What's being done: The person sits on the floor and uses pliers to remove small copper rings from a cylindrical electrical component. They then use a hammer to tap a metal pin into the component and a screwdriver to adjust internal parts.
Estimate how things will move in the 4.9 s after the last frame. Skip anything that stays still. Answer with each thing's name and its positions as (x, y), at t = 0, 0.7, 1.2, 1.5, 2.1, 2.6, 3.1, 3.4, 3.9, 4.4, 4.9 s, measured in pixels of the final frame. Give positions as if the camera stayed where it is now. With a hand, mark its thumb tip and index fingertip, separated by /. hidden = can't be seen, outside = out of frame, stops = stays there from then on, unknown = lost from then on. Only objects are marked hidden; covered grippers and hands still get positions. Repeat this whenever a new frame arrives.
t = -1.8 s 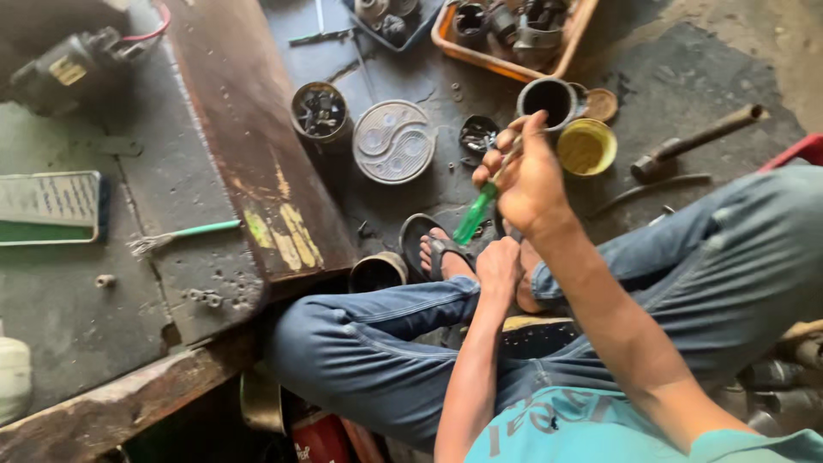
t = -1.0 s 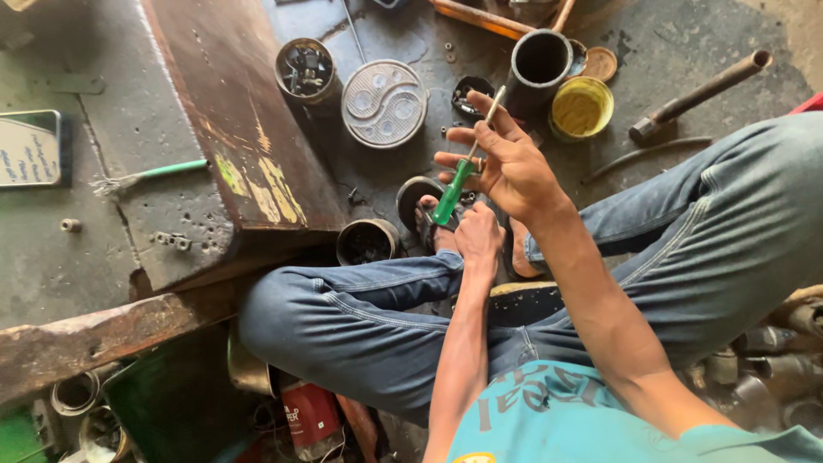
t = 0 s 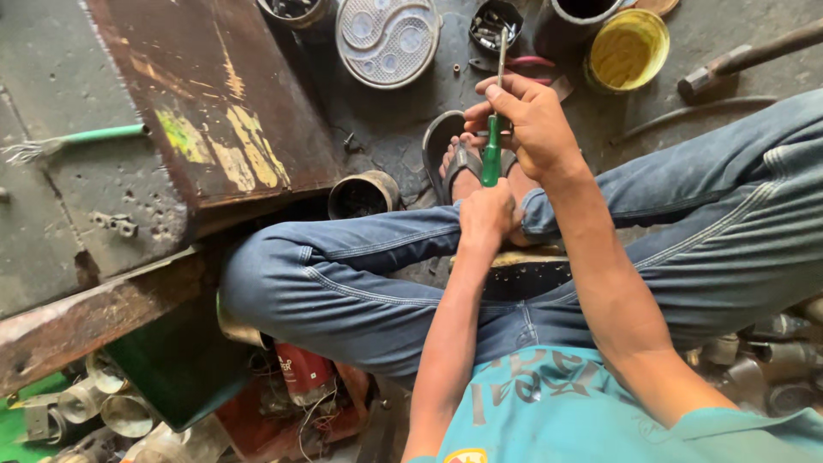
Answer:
green-handled screwdriver: (494, 131) (495, 157) (478, 173) (464, 159) (454, 115) (424, 87) (425, 71) (447, 71) (455, 99) (447, 67) (458, 43)
red-handled pliers: (523, 68) (523, 68) (523, 68) (523, 68) (523, 68) (493, 60) (494, 67) (489, 98) (488, 102) (489, 90) (467, 157)
left hand: (513, 198)/(500, 189) (505, 170)/(487, 168) (487, 182)/(466, 172) (467, 168)/(452, 162) (410, 142)/(446, 138) (433, 115)/(438, 104) (435, 110)/(442, 96) (448, 110)/(459, 105) (470, 130)/(452, 132) (441, 115)/(442, 121) (442, 113)/(445, 119)
right hand: (492, 88)/(480, 91) (498, 83)/(483, 93) (468, 90)/(464, 113) (458, 65)/(467, 108) (460, 73)/(474, 97) (500, 64)/(503, 55) (495, 79)/(487, 82) (498, 128)/(505, 127) (494, 130)/(499, 122) (502, 120)/(511, 123) (482, 159)/(501, 157)

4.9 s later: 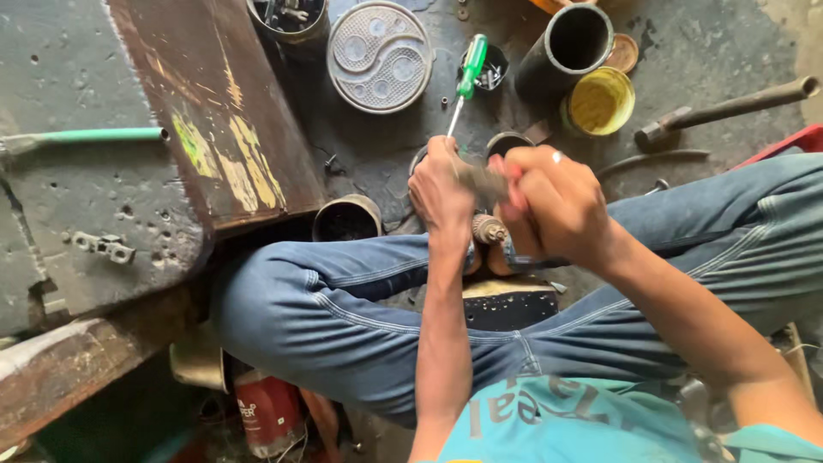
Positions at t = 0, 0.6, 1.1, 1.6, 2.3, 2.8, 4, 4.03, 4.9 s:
green-handled screwdriver: (468, 77) (442, 35) (490, 60) (567, 116) (518, 168) (493, 171) (518, 163) (522, 162) (520, 189)
red-handled pliers: (495, 186) (435, 104) (413, 83) stops
left hand: (448, 142)/(448, 148) (445, 133)/(458, 115) (467, 141)/(479, 130) (454, 137)/(461, 128) (493, 140)/(495, 130) (436, 126)/(453, 121) (496, 133)/(521, 131) (498, 132)/(524, 130) (512, 204)/(502, 202)
right hand: (511, 190)/(527, 189) (422, 114)/(434, 106) (506, 42)/(486, 15) (552, 139)/(553, 93) (521, 187)/(512, 161) (501, 193)/(501, 157) (518, 184)/(533, 131) (519, 181)/(535, 129) (564, 287)/(561, 259)

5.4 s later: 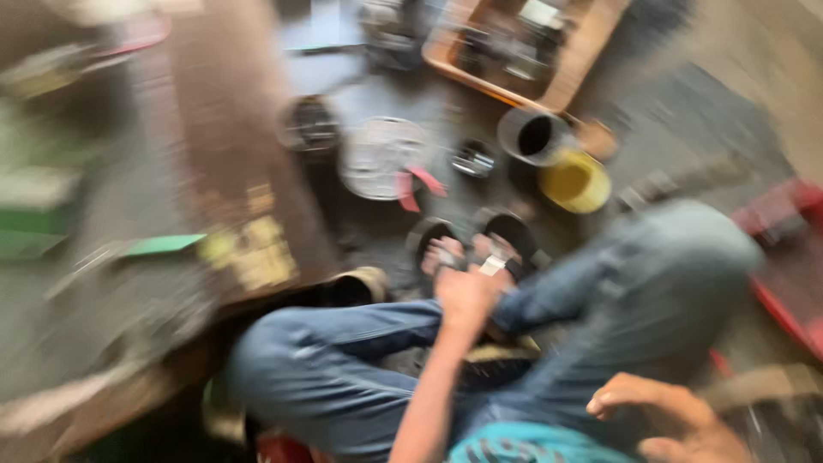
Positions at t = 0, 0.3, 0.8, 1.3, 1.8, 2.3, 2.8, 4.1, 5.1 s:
green-handled screwdriver: (492, 265) hidden hidden hidden hidden (503, 386) hidden hidden hidden
small yellow screwdriver: hidden (628, 393) (628, 393) (619, 372) (688, 382) (630, 417) (429, 329) outside hidden
left hand: (489, 282)/(479, 284) (471, 316)/(440, 298) (431, 365)/(406, 354) (422, 372)/(404, 365) (454, 308)/(445, 303) (546, 399)/(559, 379) (461, 353)/(450, 324) outside outside
right hand: (647, 442)/(611, 404) (677, 419)/(677, 410) (586, 417)/(591, 409) (635, 359)/(636, 359) (715, 369)/(695, 352) (660, 414)/(640, 395) (505, 330)/(493, 321) (481, 328)/(478, 326) (454, 347)/(452, 342)

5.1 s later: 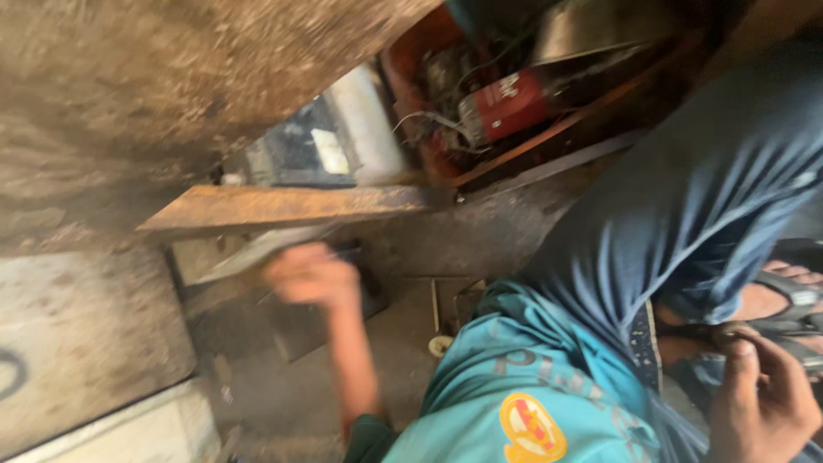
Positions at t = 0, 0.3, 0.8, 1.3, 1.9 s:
dark grey rag: hidden hidden hidden (128, 316) (481, 195)
left hand: (302, 252)/(304, 257) (110, 152)/(94, 160) (123, 130)/(99, 135) (88, 279)/(51, 294) (444, 207)/(430, 191)
right hand: (747, 352)/(743, 342) (769, 376)/(769, 367) (786, 389)/(788, 376) (750, 364)/(753, 355) (503, 295)/(516, 249)

